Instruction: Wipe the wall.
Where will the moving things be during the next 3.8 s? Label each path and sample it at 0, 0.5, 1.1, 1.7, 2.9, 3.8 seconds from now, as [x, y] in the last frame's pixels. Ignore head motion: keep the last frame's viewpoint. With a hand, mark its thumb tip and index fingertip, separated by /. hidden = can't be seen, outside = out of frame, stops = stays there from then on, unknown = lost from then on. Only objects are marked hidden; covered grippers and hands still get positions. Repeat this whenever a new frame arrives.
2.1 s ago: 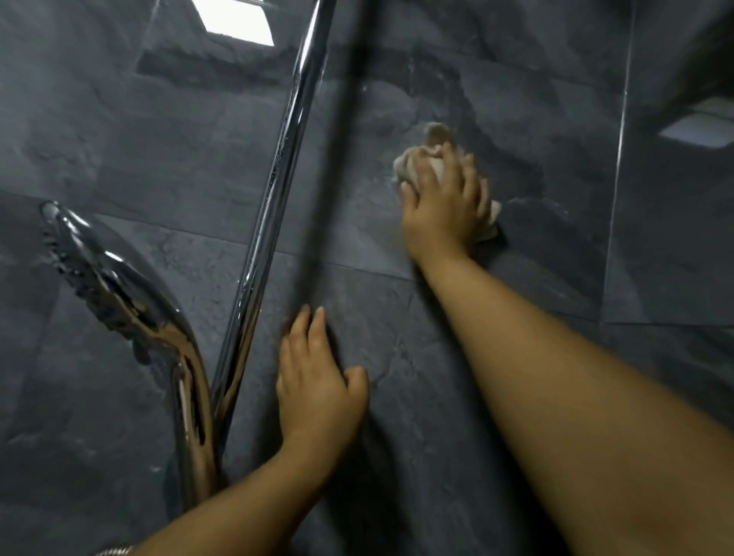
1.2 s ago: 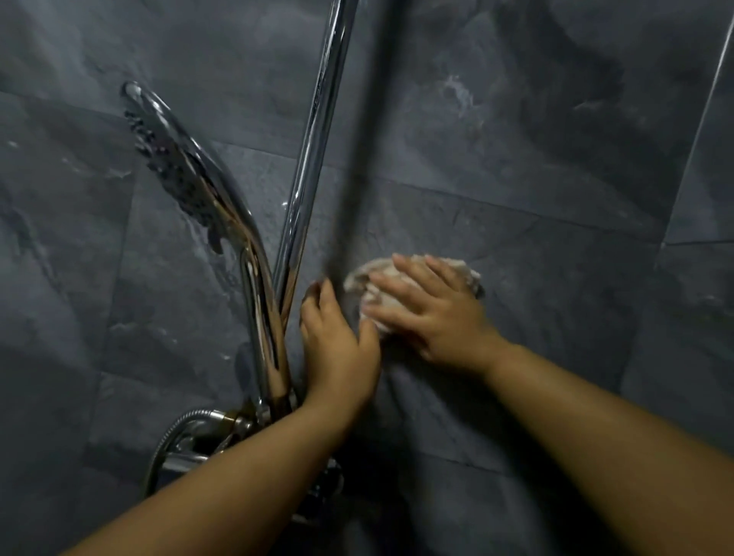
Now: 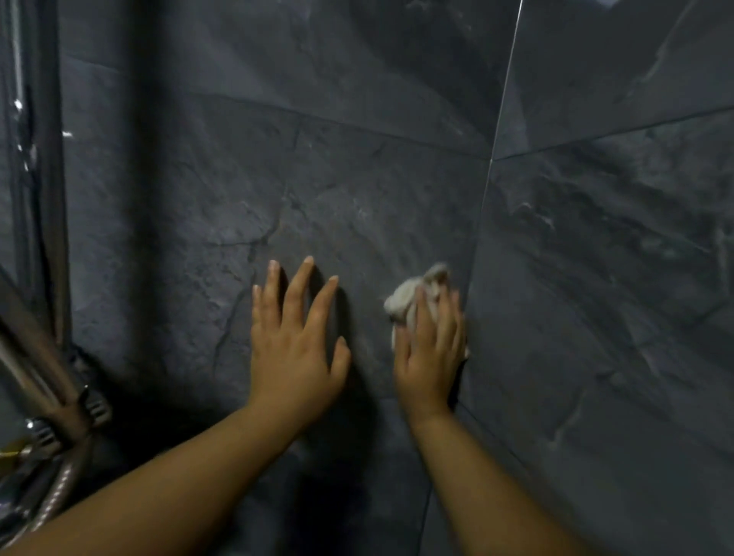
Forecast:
white cleaning cloth: [422, 304] [403, 244] [294, 220] [216, 171] [234, 399] [311, 428]
left hand: [343, 339]/[328, 280] [311, 370]/[295, 308] [225, 402]/[190, 333] [194, 440]/[141, 365] outside/[190, 493] outside/[181, 514]
right hand: [402, 319]/[421, 283] [375, 257]/[396, 220] [258, 237]/[269, 190] [169, 198]/[169, 149] [223, 429]/[181, 415] [302, 447]/[274, 426]

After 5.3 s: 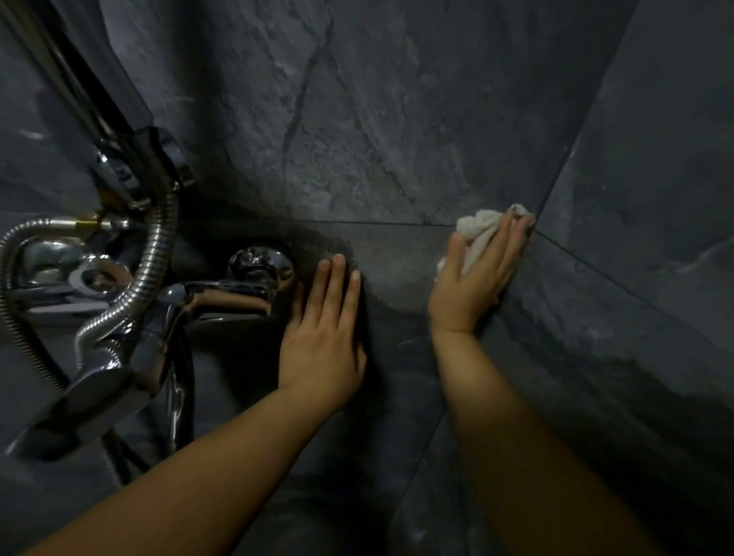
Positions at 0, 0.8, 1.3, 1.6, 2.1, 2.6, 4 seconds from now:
white cleaning cloth: [482, 235] [450, 272] [398, 253] [346, 288] [448, 306] [384, 303] [277, 332]
left hand: [352, 352]/[344, 278] [335, 362]/[318, 298] [327, 350]/[308, 288] [326, 358]/[298, 299] [339, 343]/[314, 300] [301, 432]/[293, 385] [200, 412]/[184, 384]
right hand: [465, 226]/[506, 211] [431, 275]/[457, 245] [381, 265]/[395, 216] [338, 309]/[324, 272] [434, 309]/[464, 282] [365, 314]/[369, 285] [269, 349]/[256, 319]

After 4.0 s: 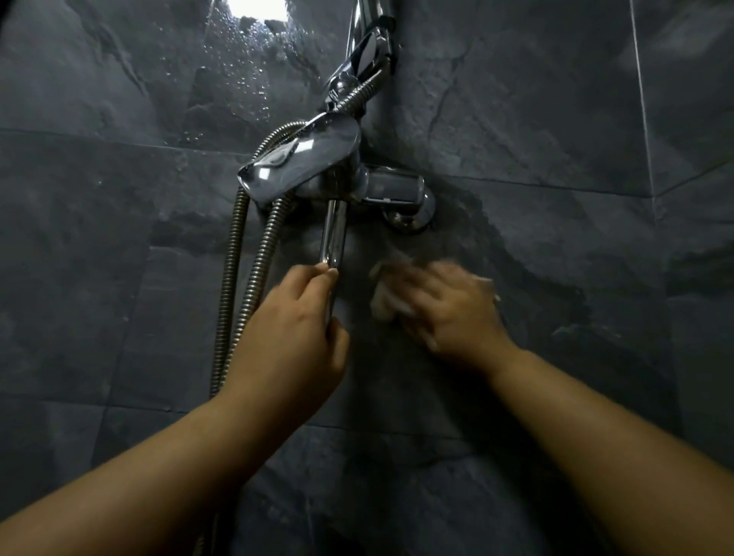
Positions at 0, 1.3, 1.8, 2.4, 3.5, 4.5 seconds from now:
white cleaning cloth: [411, 289] [583, 276] [621, 493] [513, 442] [323, 404] [291, 281]
ribbed metal shower hose: [243, 304] [243, 304] [243, 304] [243, 304] [179, 458] [205, 283]
left hand: [334, 321]/[332, 270] [479, 402]/[440, 340] [476, 399]/[444, 327] [442, 466]/[418, 388] [243, 346]/[215, 264] [184, 284]/[201, 248]
right hand: [401, 310]/[391, 275] [570, 291]/[575, 251] [607, 496]/[628, 456] [507, 464]/[487, 417] [310, 428]/[312, 371] [271, 281]/[295, 249]

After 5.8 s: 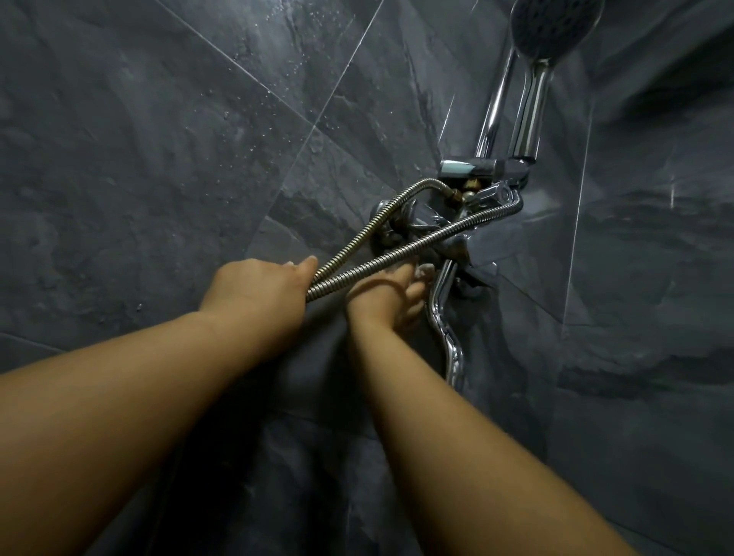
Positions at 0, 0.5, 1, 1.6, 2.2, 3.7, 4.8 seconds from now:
white cleaning cloth: [420, 273] [351, 344] [404, 387] [448, 353] [434, 320] [366, 483] [498, 520]
ribbed metal shower hose: [321, 284] [320, 291] [347, 339] [380, 323] [378, 315] [368, 422] outside
left hand: [302, 272]/[323, 233] [293, 287]/[314, 237] [327, 345]/[338, 275] [369, 317]/[357, 239] [358, 307]/[355, 238] [324, 499]/[352, 439] [469, 509]/[469, 456]
right hand: [388, 269]/[409, 262] [332, 373]/[348, 329] [390, 412]/[392, 371] [439, 368]/[445, 330] [440, 308]/[430, 282] [345, 516]/[350, 488] [485, 539]/[493, 505]

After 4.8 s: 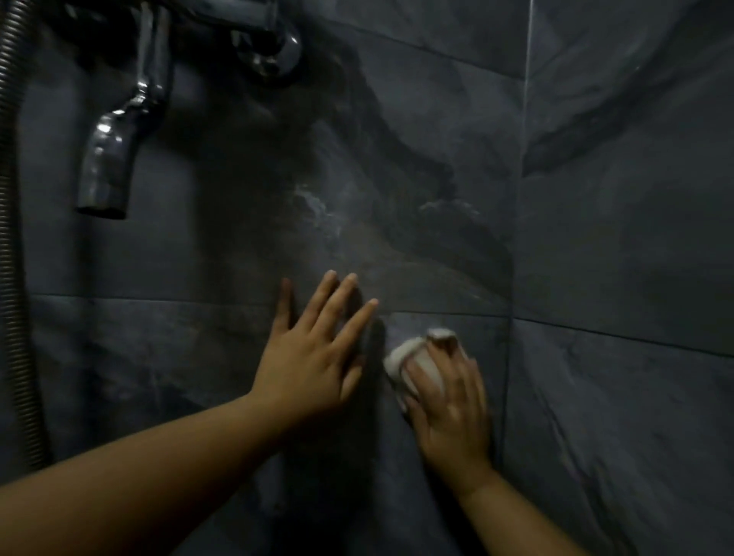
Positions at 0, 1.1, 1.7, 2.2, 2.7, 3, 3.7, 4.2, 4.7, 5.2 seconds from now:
white cleaning cloth: [420, 362] [443, 384] [337, 426] [312, 438] [463, 405] outside [318, 436] [228, 356] [151, 458] [62, 548]
ribbed metal shower hose: [14, 310] [14, 310] [14, 310] [14, 310] [14, 310] [14, 310] [14, 310] [14, 310] outside outside
left hand: [362, 357]/[366, 298] [322, 410]/[335, 344] [274, 448]/[285, 382] [242, 505]/[237, 430] [343, 528]/[347, 455] [356, 546]/[344, 452] outside/[152, 466] [118, 461]/outside outside outside
right hand: [405, 386]/[408, 347] [419, 402]/[441, 369] [303, 455]/[308, 412] [285, 468]/[290, 423] [444, 417]/[465, 389] outside/[458, 551] [291, 466]/[305, 420] [203, 382]/[215, 329] [140, 493]/[109, 449] outside

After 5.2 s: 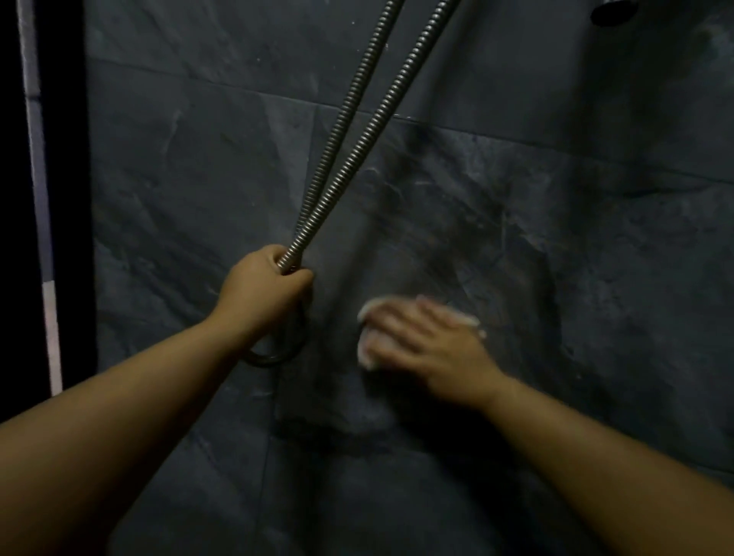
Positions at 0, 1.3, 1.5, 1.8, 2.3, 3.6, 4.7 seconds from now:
white cleaning cloth: [404, 328] [451, 407] [466, 400] [524, 435] [523, 372] [673, 460] [651, 499]
ribbed metal shower hose: [312, 218] [420, 282] [412, 267] [410, 280] [393, 276] stops
left hand: [310, 271]/[299, 279] [432, 356]/[443, 357] [433, 343]/[450, 358] [429, 340]/[432, 345] [397, 431]/[371, 407] [548, 500]/[570, 446] [444, 518]/[467, 452]
right hand: [405, 347]/[376, 321] [415, 389]/[433, 382] [422, 393]/[447, 377] [486, 417]/[515, 400] [488, 393]/[497, 350] [640, 467]/[659, 435] [620, 490]/[658, 479]

